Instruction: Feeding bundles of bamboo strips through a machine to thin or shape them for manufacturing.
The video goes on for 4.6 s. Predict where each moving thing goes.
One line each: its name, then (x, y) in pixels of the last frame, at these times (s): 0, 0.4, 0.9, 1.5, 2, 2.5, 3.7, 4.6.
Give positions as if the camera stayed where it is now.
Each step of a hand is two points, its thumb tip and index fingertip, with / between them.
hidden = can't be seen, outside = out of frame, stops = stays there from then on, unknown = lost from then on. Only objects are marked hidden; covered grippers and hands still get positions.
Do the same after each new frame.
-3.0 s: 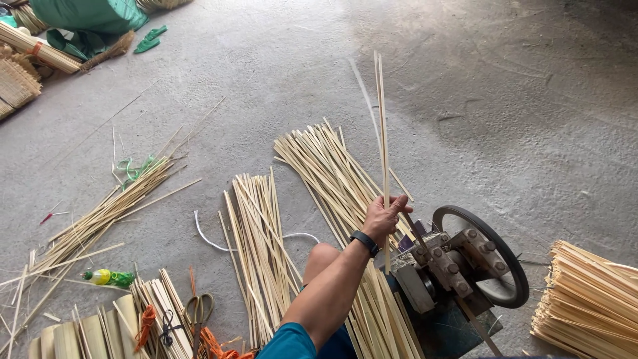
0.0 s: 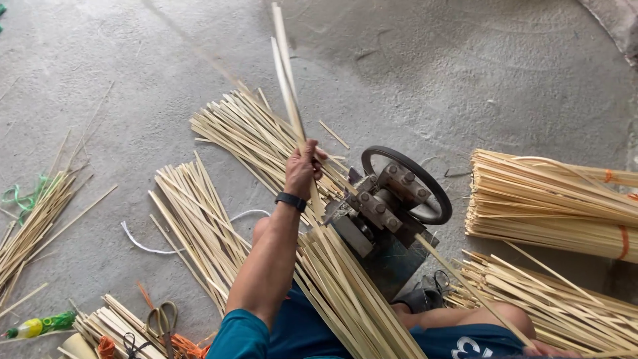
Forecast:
bunch of thin bamboo strips: (296, 120) (289, 125) (310, 118) (289, 124) (305, 121) stops
bamboo strip: (478, 296) (470, 294) (305, 134) (252, 82) hidden hidden hidden hidden
bamboo strip: hidden hidden hidden (453, 324) (471, 295) (305, 129) hidden hidden
bamboo strip: hidden hidden hidden hidden hidden (421, 303) (253, 88) hidden
bamboo strip: hidden hidden hidden hidden hidden hidden (425, 314) (435, 261)
left hand: (310, 142)/(317, 148) (312, 145)/(315, 152) (330, 149)/(331, 151) (303, 140)/(314, 143) (330, 152)/(331, 155) (329, 147)/(334, 157) (325, 148)/(328, 156) (328, 151)/(327, 155)
right hand: (520, 346)/(527, 339) (454, 310)/(465, 293) (422, 331)/(423, 327) (504, 356)/(503, 349) (457, 314)/(465, 296) (460, 337)/(459, 330) (442, 330)/(444, 325) (409, 325)/(411, 317)

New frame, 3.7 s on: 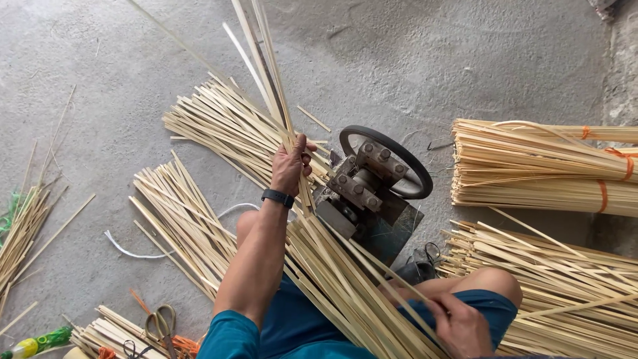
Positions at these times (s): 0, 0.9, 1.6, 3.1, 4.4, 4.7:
bunch of thin bamboo strips: (281, 110) (280, 112) (243, 109) (267, 117) (277, 114) (251, 118)
bamboo strip: (414, 290) (418, 239) (205, 85) hidden hidden hidden
bamboo strip: hidden hidden (459, 270) (221, 97) hidden hidden
bamboo strip: hidden hidden hidden (418, 290) (215, 78) hidden
left hand: (301, 136)/(304, 144) (303, 139)/(303, 143) (261, 126)/(271, 130) (287, 133)/(290, 137) (295, 132)/(298, 134) (275, 131)/(278, 137)
right hand: (431, 304)/(432, 299) (398, 303)/(400, 295) (476, 285)/(477, 282) (431, 301)/(433, 291) (478, 304)/(480, 294) (452, 281)/(460, 270)

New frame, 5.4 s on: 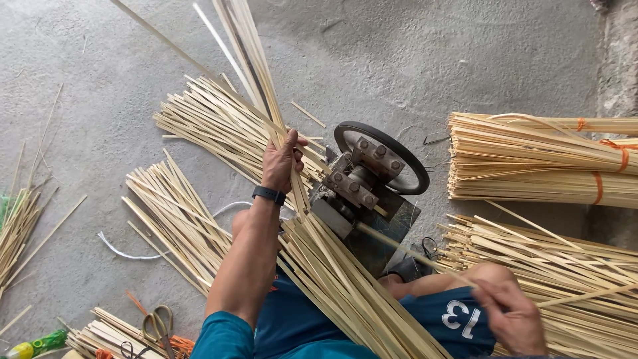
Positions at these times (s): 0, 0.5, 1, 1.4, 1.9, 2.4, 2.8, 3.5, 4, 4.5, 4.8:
bunch of thin bamboo strips: (269, 108) (234, 121) (275, 114) (282, 115) (268, 117) (261, 108) (272, 110) (278, 106) (273, 108) (281, 107) (291, 111)
bamboo strip: (449, 271) (458, 260) (438, 248) (274, 118) (199, 75) hidden hidden hidden hidden hidden hidden
narrow bamboo strip: hidden hidden hidden hidden hidden (399, 289) (431, 299) hidden hidden hidden hidden
left hand: (292, 130)/(293, 135) (247, 124)/(256, 129) (300, 136)/(299, 136) (302, 134)/(304, 134) (284, 130)/(289, 138) (281, 128)/(283, 137) (295, 134)/(294, 136) (296, 133)/(298, 143) (294, 132)/(296, 140) (307, 137)/(304, 132) (311, 134)/(311, 132)
right hand: (472, 296)/(472, 285) (469, 278)/(476, 265) (406, 273)/(410, 257) (404, 294)/(405, 284) (439, 298)/(440, 288) (404, 296)/(405, 289) (442, 313)/(440, 298) (564, 320)/(559, 310) (555, 319)/(555, 312) (517, 294)/(520, 294) (459, 278)/(466, 259)

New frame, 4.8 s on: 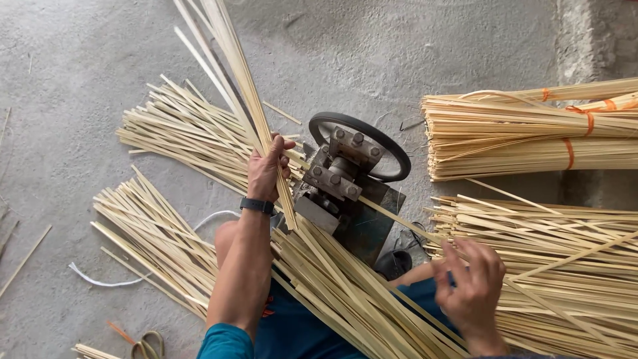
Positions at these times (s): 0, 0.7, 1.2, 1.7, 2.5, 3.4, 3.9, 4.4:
bunch of thin bamboo strips: (254, 118) (251, 120) (231, 118) (256, 116) (246, 116) (245, 117) (241, 121) (255, 115)
bamboo strip: (459, 253) (180, 100) hidden hidden hidden hidden hidden hidden
bamboo strip: hidden (464, 280) (460, 258) (227, 112) hidden hidden hidden hidden
bamboo strip: hidden hidden hidden (395, 290) (467, 258) (214, 111) hidden hidden
bamboo strip: hidden hidden hidden hidden hidden (395, 293) (468, 261) (404, 216)
left hand: (278, 140)/(278, 137) (271, 136)/(275, 133) (254, 134)/(257, 136) (280, 137)/(280, 139) (268, 137)/(266, 135) (261, 131)/(266, 134) (263, 135)/(266, 137) (280, 140)/(278, 135)
right hand: (436, 267)/(440, 247) (469, 283)/(468, 275) (422, 258)/(424, 245) (405, 291)/(405, 291) (416, 249)/(423, 234) (409, 304)/(409, 302) (451, 260)/(453, 254) (399, 295)/(401, 289)

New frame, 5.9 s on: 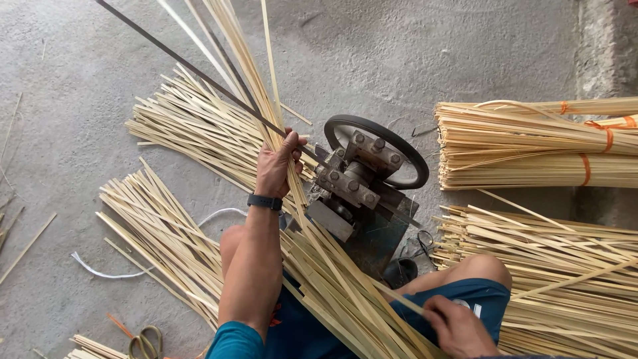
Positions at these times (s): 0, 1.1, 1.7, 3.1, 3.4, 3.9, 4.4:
bunch of thin bamboo strips: (267, 115) (264, 113) (242, 121) (237, 121) (246, 116) (267, 113) (259, 114)
dark bamboo strip: (254, 114) (261, 76) (237, 93) hidden hidden hidden hidden
bamboo strip: (409, 304) (382, 211) (197, 100) hidden hidden hidden hidden
bamboo strip: hidden (387, 298) (475, 271) (204, 106) hidden hidden hidden
bamboo strip: hidden hidden hidden (485, 284) (471, 269) (305, 149) (213, 99)
bamboo strip: hidden hidden hidden hidden hidden (393, 304) (418, 300)
left hand: (292, 136)/(292, 132) (288, 135)/(287, 131) (260, 130)/(268, 132) (257, 132)/(262, 138) (275, 139)/(269, 132) (292, 136)/(288, 130) (281, 133)/(281, 129)
right hand: (429, 315)/(430, 312) (397, 303)/(395, 293) (487, 284)/(488, 274) (524, 308)/(521, 304) (477, 285)/(479, 274) (400, 316)/(403, 310) (430, 310)/(432, 298)

